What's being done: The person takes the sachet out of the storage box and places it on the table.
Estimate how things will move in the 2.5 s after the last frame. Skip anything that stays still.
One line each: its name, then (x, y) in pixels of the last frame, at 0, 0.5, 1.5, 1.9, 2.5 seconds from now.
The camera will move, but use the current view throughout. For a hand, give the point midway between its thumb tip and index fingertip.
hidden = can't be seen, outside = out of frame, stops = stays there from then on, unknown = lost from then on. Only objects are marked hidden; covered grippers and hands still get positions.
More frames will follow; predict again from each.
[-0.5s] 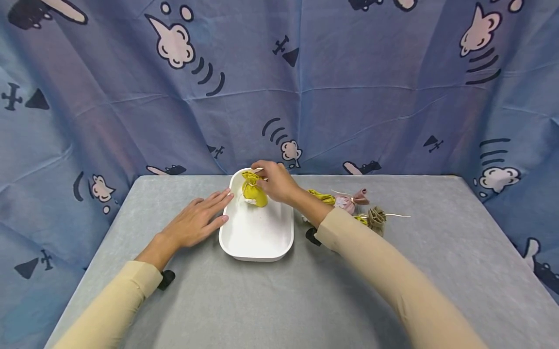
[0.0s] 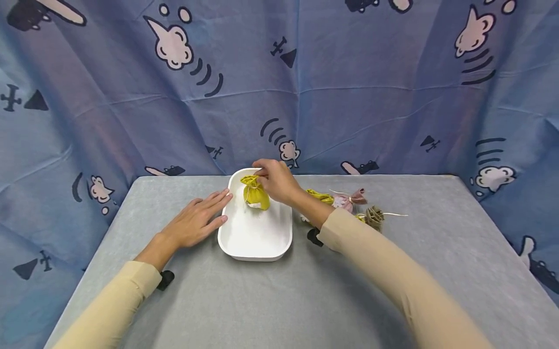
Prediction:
yellow drawstring sachet: (255, 193) (259, 191) (287, 195) (303, 205) (312, 212)
right hand: (265, 172) (267, 170) (298, 173) (314, 182) (324, 191)

